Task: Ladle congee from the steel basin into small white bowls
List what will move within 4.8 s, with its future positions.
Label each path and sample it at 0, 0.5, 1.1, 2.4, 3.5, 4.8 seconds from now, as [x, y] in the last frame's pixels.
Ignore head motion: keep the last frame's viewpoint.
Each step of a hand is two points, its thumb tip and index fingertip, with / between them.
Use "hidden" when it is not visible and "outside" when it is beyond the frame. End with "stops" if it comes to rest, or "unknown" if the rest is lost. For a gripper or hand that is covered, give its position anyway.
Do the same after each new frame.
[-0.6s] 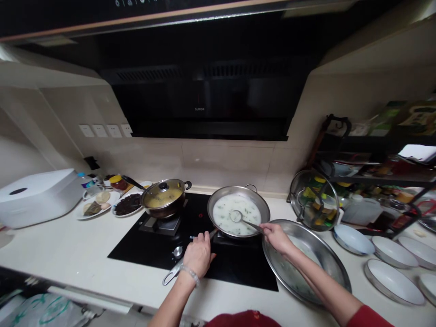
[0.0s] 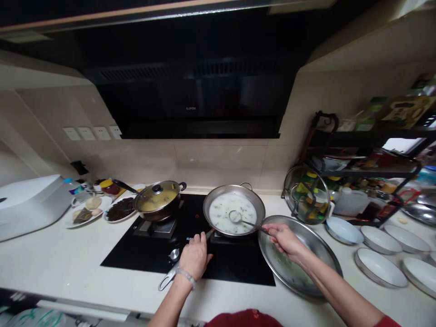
steel ladle: [251, 224] [281, 237] [321, 267] hidden [219, 214] [261, 230]
right hand: [268, 230]/[262, 227] [307, 251]/[298, 246] [361, 325]/[336, 292] [293, 299]/[284, 289] [317, 326]/[307, 316] outside/[317, 320]

